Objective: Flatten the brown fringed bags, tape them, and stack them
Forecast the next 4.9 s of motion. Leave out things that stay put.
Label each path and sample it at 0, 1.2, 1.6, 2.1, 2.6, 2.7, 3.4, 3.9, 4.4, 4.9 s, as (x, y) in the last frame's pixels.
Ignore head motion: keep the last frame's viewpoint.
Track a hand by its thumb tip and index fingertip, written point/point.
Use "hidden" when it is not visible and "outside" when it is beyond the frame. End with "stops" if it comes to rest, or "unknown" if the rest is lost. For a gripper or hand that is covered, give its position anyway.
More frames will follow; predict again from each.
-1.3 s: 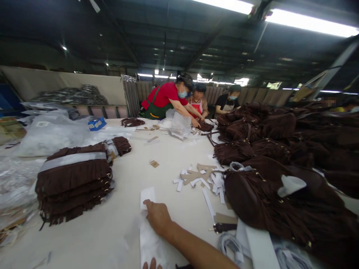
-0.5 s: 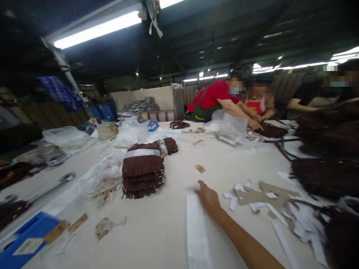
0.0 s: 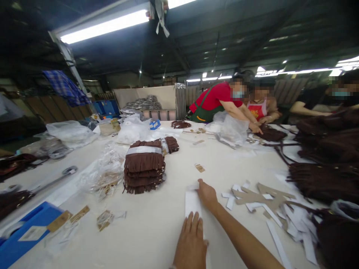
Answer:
brown fringed bag: (339, 239) hidden (228, 204) (212, 194) stops
long white paper strip: (194, 213) (194, 241) (196, 236) (194, 230) stops
left hand: (207, 243)/(202, 221) (192, 204)/(196, 194) (193, 206)/(195, 186) (192, 204)/(190, 176) (189, 203)/(191, 177) (187, 203)/(189, 179) outside outside unknown

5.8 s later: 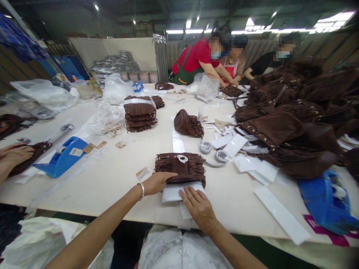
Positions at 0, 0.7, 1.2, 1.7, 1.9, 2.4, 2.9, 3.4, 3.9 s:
white foam pad: (182, 192) (182, 191) (180, 191) (185, 193) (186, 195) (195, 193) (206, 190) stops
left hand: (166, 181)/(178, 175) (156, 189)/(159, 176) (171, 202)/(173, 192) (182, 197)/(183, 192) (182, 196)/(182, 196) (188, 190)/(195, 179) (194, 191)/(196, 176) (194, 191)/(202, 181) (187, 190)/(198, 181)
right hand: (189, 200)/(181, 191) (187, 200)/(180, 192) (182, 186)/(174, 175) (189, 188)/(183, 183) (190, 193)/(183, 186) (189, 200)/(186, 191) (214, 188)/(212, 179) (214, 187)/(212, 184) (207, 185)/(205, 187)

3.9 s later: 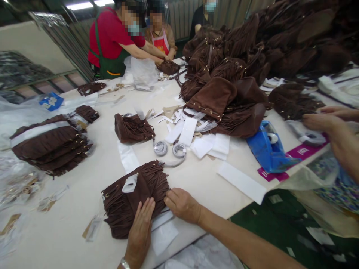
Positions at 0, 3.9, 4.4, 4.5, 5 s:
brown fringed bag: (135, 199) (127, 179) (112, 210) (127, 206) (132, 204)
left hand: (149, 222)/(155, 207) (132, 126)/(138, 117) (147, 178)/(153, 168) (156, 213)/(160, 202) (158, 229)/(162, 210)

